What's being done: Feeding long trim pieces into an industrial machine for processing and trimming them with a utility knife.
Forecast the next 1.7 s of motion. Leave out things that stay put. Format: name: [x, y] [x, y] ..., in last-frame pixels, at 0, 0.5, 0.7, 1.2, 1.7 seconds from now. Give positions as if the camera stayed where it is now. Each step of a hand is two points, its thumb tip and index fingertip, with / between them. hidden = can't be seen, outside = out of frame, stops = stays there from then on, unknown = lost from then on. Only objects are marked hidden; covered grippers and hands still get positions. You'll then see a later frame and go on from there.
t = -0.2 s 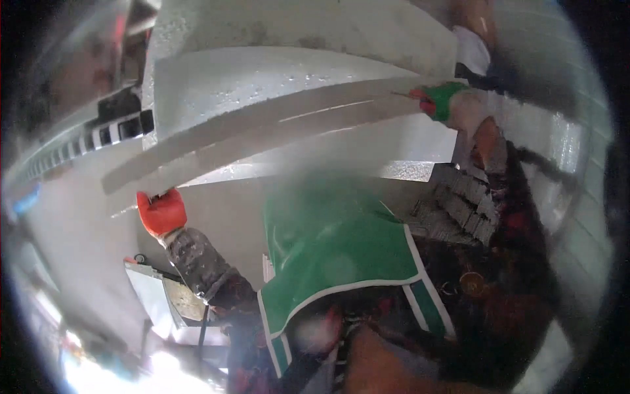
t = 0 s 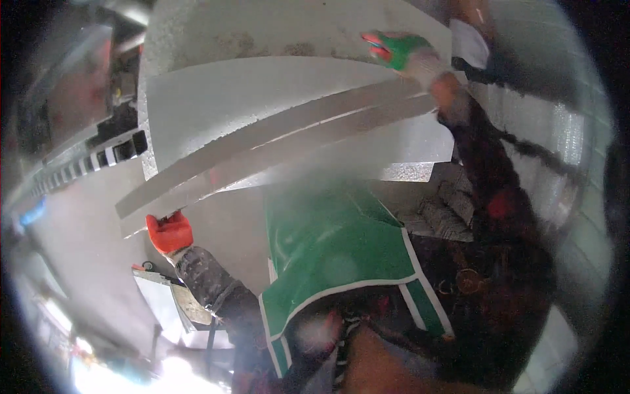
long gray trim strip: [297, 117] [304, 115] [300, 114] [261, 149] [237, 116]
long gray trim strip: [303, 141] [308, 136] [303, 135] [269, 167] [250, 206]
left hand: [147, 220]/[150, 207] [144, 219]/[145, 205] [145, 212]/[148, 200] [150, 236]/[150, 227] [132, 252]/[126, 233]
right hand: [373, 57]/[376, 41] [338, 88]/[339, 61] [347, 58]/[350, 32] [326, 129]/[320, 111] [329, 99]/[329, 100]

